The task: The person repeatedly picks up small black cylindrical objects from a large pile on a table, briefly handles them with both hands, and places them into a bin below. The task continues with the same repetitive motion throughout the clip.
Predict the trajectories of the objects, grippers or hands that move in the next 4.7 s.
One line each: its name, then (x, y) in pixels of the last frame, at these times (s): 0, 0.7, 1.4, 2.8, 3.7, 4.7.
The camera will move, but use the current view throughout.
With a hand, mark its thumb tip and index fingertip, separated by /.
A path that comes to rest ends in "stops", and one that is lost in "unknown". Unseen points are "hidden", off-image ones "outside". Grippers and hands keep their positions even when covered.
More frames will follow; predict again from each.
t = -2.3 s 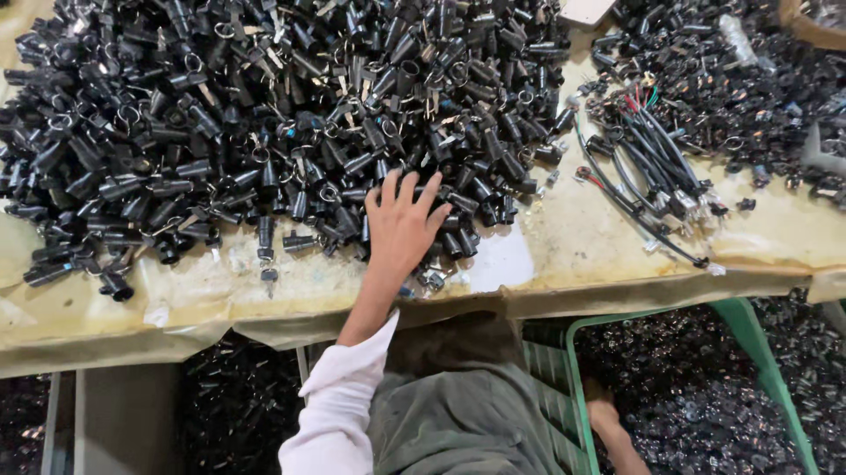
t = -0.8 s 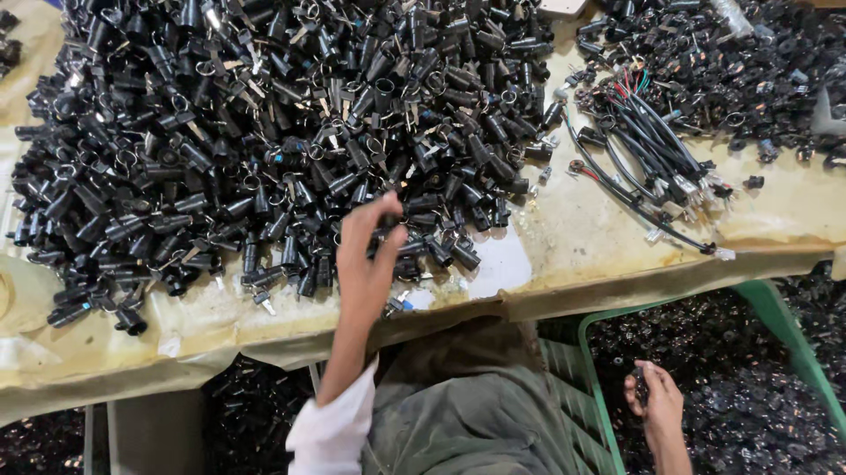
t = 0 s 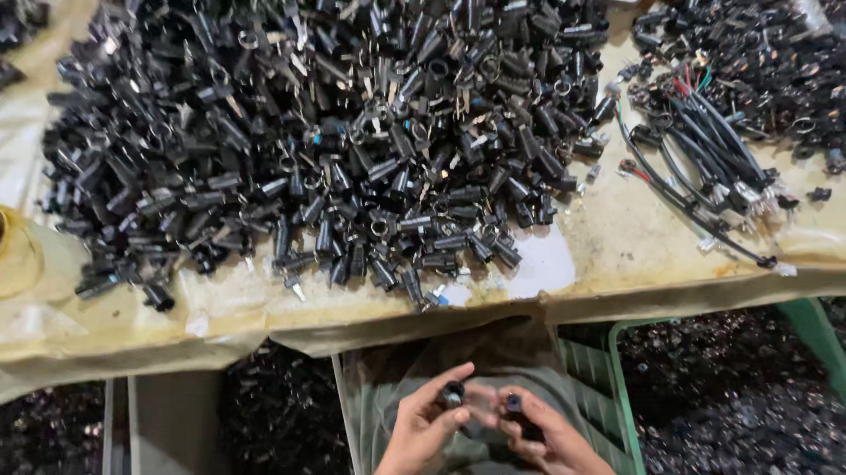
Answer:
black cylindrical lock housing: (452, 395) (468, 397) (471, 396) (480, 424) (476, 418) (491, 354)
handful of small black switch parts: (516, 409) (522, 384) (515, 392) (524, 417) (515, 411) (551, 353)
left hand: (470, 409)/(468, 366) (480, 415)/(469, 367) (478, 416)/(477, 368) (489, 442)/(483, 391) (479, 439)/(480, 388) (506, 371)/(501, 327)
right hand: (525, 390)/(502, 395) (493, 392)/(497, 387) (495, 397)/(493, 386) (503, 415)/(502, 405) (490, 416)/(494, 407) (544, 349)/(536, 339)

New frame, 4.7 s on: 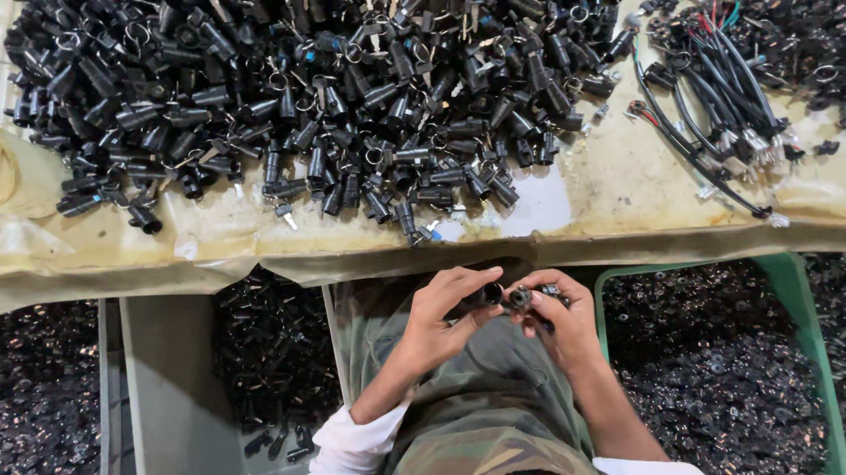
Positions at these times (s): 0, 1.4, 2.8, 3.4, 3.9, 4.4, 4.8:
black cylindrical lock housing: (484, 296) (465, 354) (438, 339) (430, 344) hidden hidden hidden
handful of small black switch parts: (542, 300) (516, 354) (505, 340) (550, 327) (520, 353) (493, 375) (497, 372)
left hand: (498, 313)/(497, 269) (478, 359)/(485, 322) (464, 343)/(458, 314) (456, 345)/(463, 326) (429, 330)/(434, 309) (426, 305)/(431, 288) (422, 320)/(431, 289)
right hand: (536, 295)/(528, 286) (503, 362)/(505, 350) (486, 338)/(488, 332) (532, 307)/(532, 313) (641, 160)/(614, 153) (498, 329)/(478, 338) (478, 367)/(465, 361)

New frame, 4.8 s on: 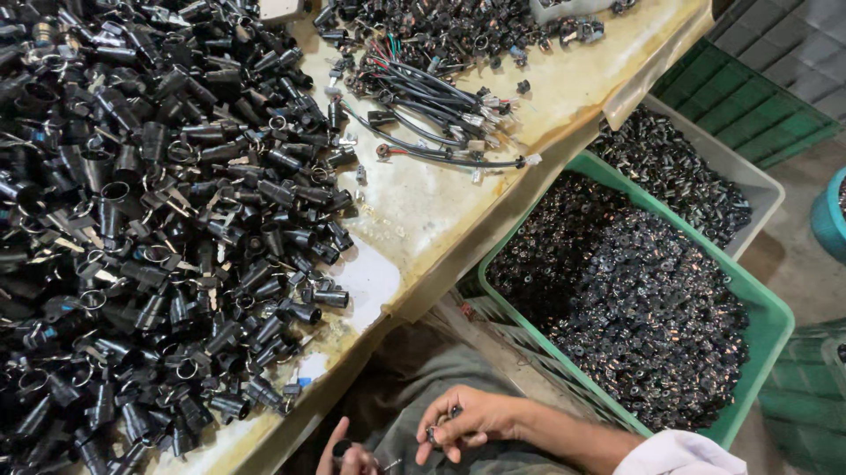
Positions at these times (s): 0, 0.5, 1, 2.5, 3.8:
black cylindrical lock housing: hidden (397, 440) (405, 450) (335, 441) hidden
handful of small black switch parts: (452, 417) (431, 391) (431, 410) (446, 397) hidden
left hand: (359, 433)/(348, 396) (412, 434)/(380, 399) (421, 454)/(377, 421) (351, 444)/(325, 409) (238, 454)/(215, 467)
right hand: (434, 429)/(422, 432) (408, 419)/(412, 409) (419, 427)/(414, 422) (424, 405)/(423, 399) (442, 403)/(431, 410)

